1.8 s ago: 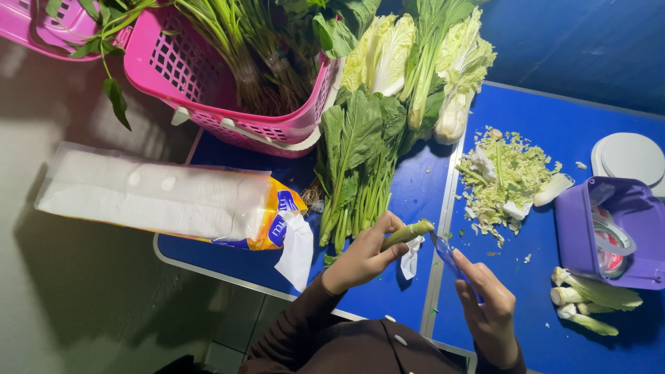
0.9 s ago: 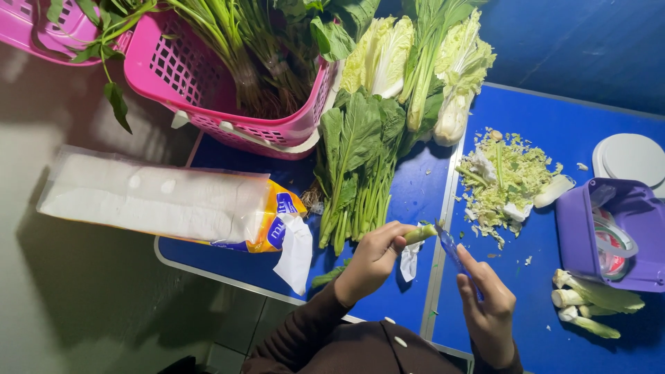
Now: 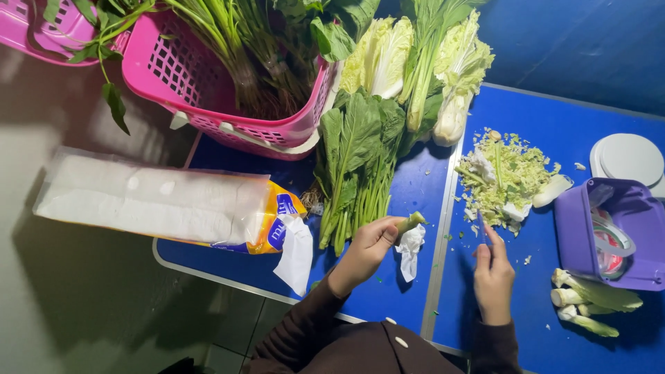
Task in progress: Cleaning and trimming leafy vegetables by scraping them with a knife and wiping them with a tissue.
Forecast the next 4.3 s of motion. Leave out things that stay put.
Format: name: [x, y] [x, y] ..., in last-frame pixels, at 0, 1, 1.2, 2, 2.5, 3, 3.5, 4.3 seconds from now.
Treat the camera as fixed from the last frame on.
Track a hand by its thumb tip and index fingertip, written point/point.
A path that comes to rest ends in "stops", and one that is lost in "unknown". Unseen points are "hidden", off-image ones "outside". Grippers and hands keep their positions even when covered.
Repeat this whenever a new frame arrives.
leafy green stalk: [401, 226] [396, 240] [366, 258] [347, 264] [346, 266] [416, 178] [406, 200] [409, 238]
blue utility knife: [485, 235] [437, 242] stops
crumpled white tissue: [409, 251] [406, 257] [440, 255] [417, 239] [418, 240] [454, 217] [458, 136] [453, 157]
left hand: [400, 225]/[415, 222] [398, 239]/[413, 233] [405, 242]/[406, 228] [410, 247]/[404, 247] [412, 248]/[409, 244] [431, 182]/[429, 170] [435, 160]/[441, 142] [429, 172]/[428, 162]
right hand: [484, 247]/[487, 225] [413, 250]/[410, 243] [455, 260]/[458, 248] [420, 253]/[415, 243] [428, 248]/[419, 240] [446, 214]/[468, 196] [447, 141]/[439, 137] [444, 161]/[434, 160]

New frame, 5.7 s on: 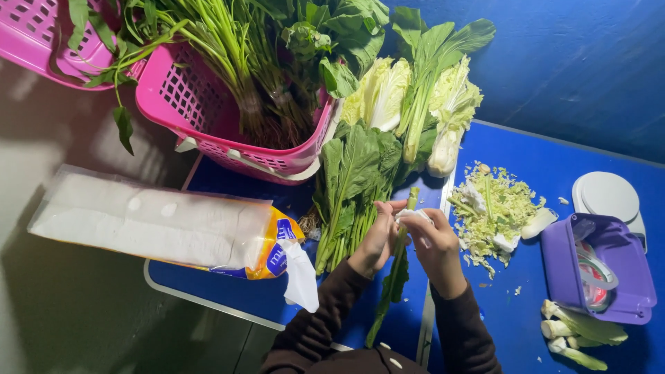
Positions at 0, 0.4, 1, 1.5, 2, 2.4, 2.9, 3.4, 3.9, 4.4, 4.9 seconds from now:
leafy green stalk: [397, 268] [401, 268] [404, 254] [394, 260] [399, 264] [377, 235] [386, 236] [385, 234] [404, 247] [431, 238] [414, 215]
crumpled white tissue: [416, 221] [428, 229] [458, 231] [443, 229] [431, 225] [424, 244] [428, 248] [412, 248] [437, 238] [429, 242] [425, 253]
left hand: [375, 201]/[409, 203] [375, 205]/[414, 207] [423, 232]/[429, 215] [397, 214]/[405, 204] [395, 214]/[402, 201] [375, 209]/[381, 191] [375, 213]/[374, 195] [371, 210]/[370, 207] [357, 220]/[377, 251] [392, 282]/[392, 278] [394, 263]/[404, 252]
right hand: [405, 219]/[397, 218] [419, 226]/[413, 225] [444, 225]/[442, 218] [432, 226]/[428, 220] [423, 223]/[419, 218] [413, 247]/[411, 243] [418, 251]/[415, 245] [400, 258]/[404, 243] [429, 243]/[428, 237] [426, 247]/[421, 242] [419, 255]/[412, 245]

